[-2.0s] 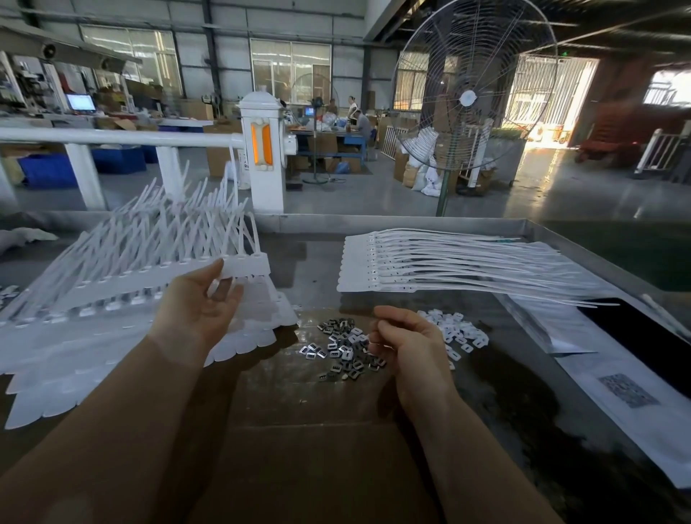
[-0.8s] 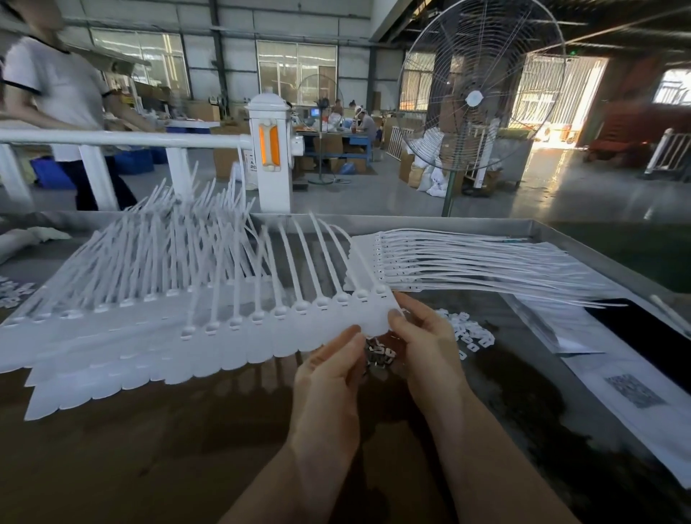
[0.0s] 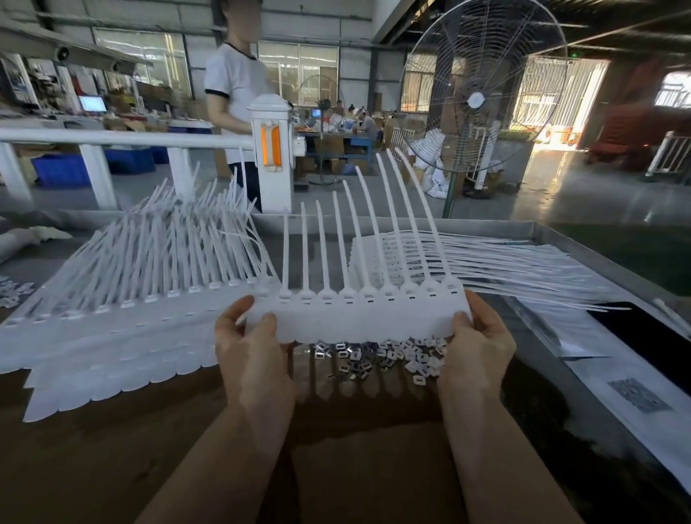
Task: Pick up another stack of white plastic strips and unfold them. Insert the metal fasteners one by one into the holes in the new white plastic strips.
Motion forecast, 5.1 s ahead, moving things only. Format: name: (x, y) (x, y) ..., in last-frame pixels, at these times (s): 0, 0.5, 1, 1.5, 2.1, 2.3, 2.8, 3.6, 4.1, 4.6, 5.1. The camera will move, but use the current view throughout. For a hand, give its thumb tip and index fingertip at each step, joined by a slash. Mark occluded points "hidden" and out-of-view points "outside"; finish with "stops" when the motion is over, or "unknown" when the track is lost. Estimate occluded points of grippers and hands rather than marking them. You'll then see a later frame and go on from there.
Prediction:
white plastic seal strip sheet: (362, 299) (373, 274) (385, 311) (383, 319) (382, 319) (382, 321) (382, 323) (384, 329) (382, 330) (387, 333) (390, 338)
small metal fastener: hidden hidden hidden hidden hidden hidden hidden hidden (326, 376) (342, 342) (345, 338)
left hand: (266, 306)/(248, 290) (285, 272)/(291, 253) (290, 305)/(295, 291) (292, 322)/(296, 307) (301, 327)/(299, 306) (303, 331)/(299, 307) (307, 339)/(290, 306) (307, 341)/(295, 303) (308, 349)/(303, 313) (310, 356)/(307, 317) (319, 361)/(313, 312)
right hand: (456, 314)/(460, 289) (467, 314)/(475, 292) (474, 324)/(477, 305) (470, 337)/(478, 315) (349, 352)/(343, 340) (334, 371)/(330, 361) (334, 369)/(330, 365) (324, 377)/(311, 372) (326, 369)/(313, 368) (344, 337)/(332, 336) (349, 335)/(343, 332)

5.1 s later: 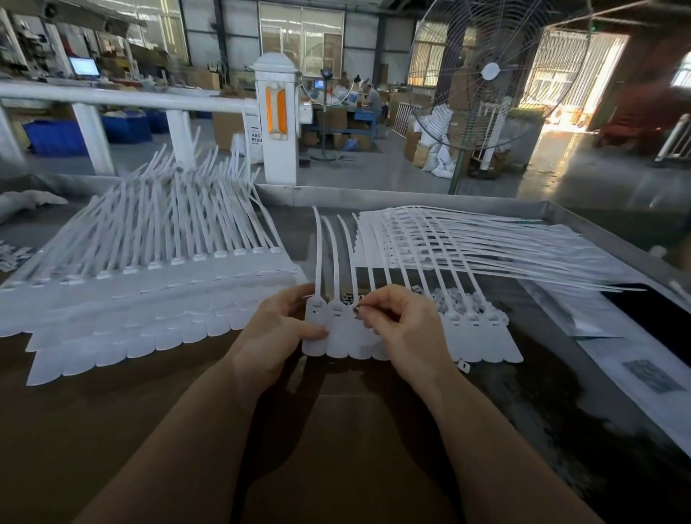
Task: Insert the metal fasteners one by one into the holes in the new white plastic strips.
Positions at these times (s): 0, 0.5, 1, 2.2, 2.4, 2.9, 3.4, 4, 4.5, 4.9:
small metal fastener: (357, 310) (319, 302) (317, 299) (313, 306) stops
small metal fastener: hidden hidden hidden hidden hidden hidden hidden hidden (347, 333) (353, 310)
right hand: (360, 308)/(355, 304) (324, 290)/(317, 295) (322, 291)/(315, 294) (338, 349)/(331, 349) (333, 360)/(323, 355) (323, 368)/(322, 357) (324, 367)/(325, 359) (322, 368)/(327, 362) (341, 335)/(343, 335) (357, 303)/(350, 305)

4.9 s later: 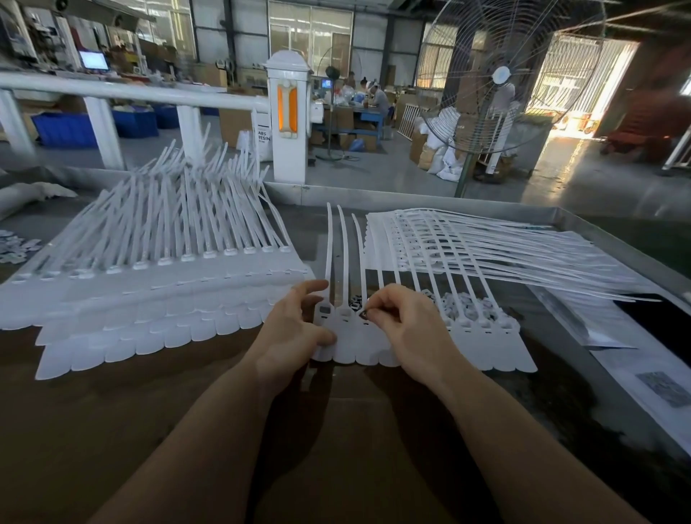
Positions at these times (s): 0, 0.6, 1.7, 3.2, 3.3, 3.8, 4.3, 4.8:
small metal fastener: (364, 313) (347, 309) (342, 321) hidden hidden hidden hidden hidden
small metal fastener: hidden hidden (371, 305) (379, 310) (373, 314) (366, 317) stops
left hand: (337, 334)/(332, 277) (340, 336)/(335, 278) (335, 339)/(340, 288) (356, 316)/(353, 303) (361, 317)/(360, 303) (360, 313)/(367, 310) (365, 318)/(371, 308) (367, 319)/(367, 315)
right hand: (367, 306)/(361, 308) (348, 299)/(343, 302) (378, 297)/(363, 291) (383, 309)/(376, 305) (378, 312)/(371, 306) (367, 321)/(364, 312) (372, 317)/(364, 309) (373, 319)/(357, 309)

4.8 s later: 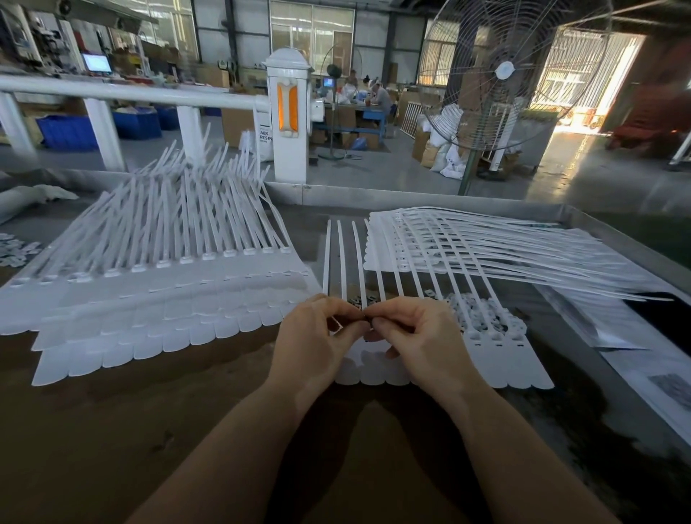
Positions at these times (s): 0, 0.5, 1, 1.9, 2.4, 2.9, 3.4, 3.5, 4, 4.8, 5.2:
small metal fastener: (368, 321) (367, 318) (370, 316) (391, 311) (394, 322) (391, 328) hidden hidden hidden hidden (388, 331)
small metal fastener: hidden hidden hidden (357, 316) (357, 322) (357, 323) (366, 324) (365, 324) (375, 320) (368, 329) (368, 332)
left hand: (369, 319)/(370, 315) (366, 318)/(369, 306) (374, 321)/(376, 307) (356, 310)/(361, 305) (356, 315)/(359, 308) (357, 317)/(359, 309) (362, 316)/(364, 310) (363, 317)/(367, 310) (333, 308)/(337, 295) (329, 313)/(334, 294) (328, 315)/(333, 296)
right hand: (375, 319)/(359, 310) (372, 319)/(362, 312) (374, 318)/(363, 311) (392, 306)/(388, 300) (393, 316)/(390, 317) (390, 320)/(387, 321) (368, 320)/(365, 319) (364, 322)/(364, 322) (373, 313)/(373, 316) (368, 319)/(366, 319) (422, 317)/(391, 317)

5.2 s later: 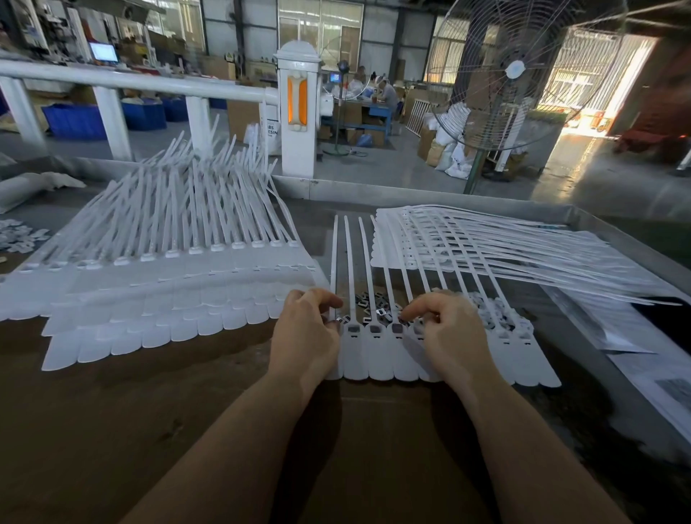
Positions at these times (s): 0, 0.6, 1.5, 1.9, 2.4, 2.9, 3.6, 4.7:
right hand: (431, 314)/(399, 314) (429, 315)/(396, 324) (425, 318)/(394, 321) (429, 321)/(397, 323) (427, 315)/(402, 319) (430, 315)/(398, 322) (425, 317)/(400, 319) (416, 315)/(393, 316)

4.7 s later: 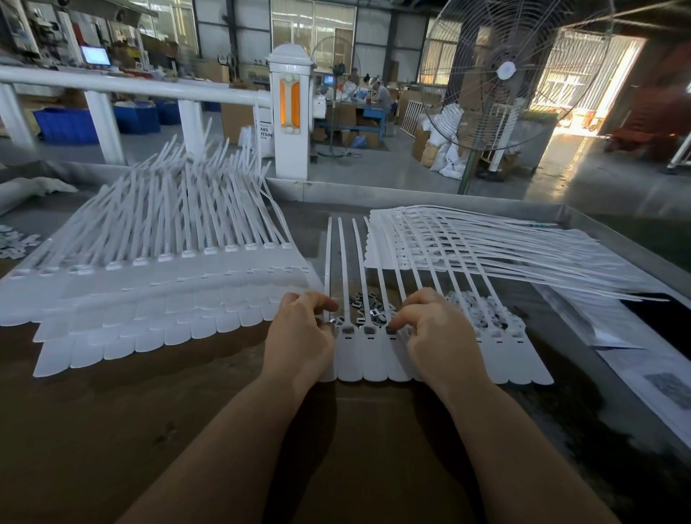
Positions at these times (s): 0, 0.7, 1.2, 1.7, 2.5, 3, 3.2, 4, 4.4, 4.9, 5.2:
small metal fastener: hidden hidden hidden hidden (381, 310) (374, 313) (372, 315) (367, 317) (373, 315) (392, 308) (414, 308)
left hand: (328, 310)/(337, 295) (328, 312)/(337, 296) (328, 313)/(337, 297) (322, 316)/(338, 297) (319, 316)/(334, 294) (374, 314)/(378, 309) (371, 313)/(378, 313) (367, 312)/(375, 315) (370, 316)/(377, 313) (365, 305)/(369, 311) (364, 311)/(369, 314)
right hand: (408, 316)/(385, 317) (411, 318)/(390, 326) (414, 316)/(392, 319) (379, 301)/(371, 296) (383, 304)/(379, 302) (377, 318)/(371, 313) (376, 316)/(365, 309) (367, 321)/(365, 318) (374, 316)/(373, 312) (389, 305)/(387, 301) (415, 302)/(410, 298)

